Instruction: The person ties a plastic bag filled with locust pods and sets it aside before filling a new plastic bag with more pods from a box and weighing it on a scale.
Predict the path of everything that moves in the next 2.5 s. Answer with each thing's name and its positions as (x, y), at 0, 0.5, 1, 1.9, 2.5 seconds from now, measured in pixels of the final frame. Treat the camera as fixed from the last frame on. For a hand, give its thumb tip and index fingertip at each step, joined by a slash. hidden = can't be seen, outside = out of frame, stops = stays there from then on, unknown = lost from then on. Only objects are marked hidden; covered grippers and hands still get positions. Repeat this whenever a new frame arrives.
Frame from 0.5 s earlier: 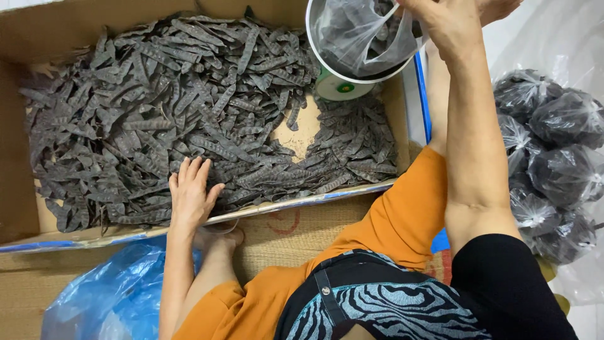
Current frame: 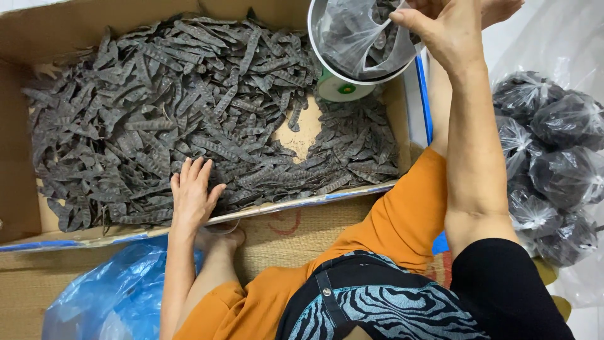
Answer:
clear plastic bag of locust pods: (365, 38) (366, 36) (325, 49) (210, 175) (215, 174)
left hand: (222, 186)/(207, 161) (222, 185)/(208, 160) (217, 175)/(192, 149) (218, 160)/(220, 156) (227, 170)/(224, 161)
right hand: (398, 19)/(411, 9) (397, 14)/(410, 14) (348, 30)/(343, 26) (230, 189)/(229, 183) (232, 158)/(227, 157)

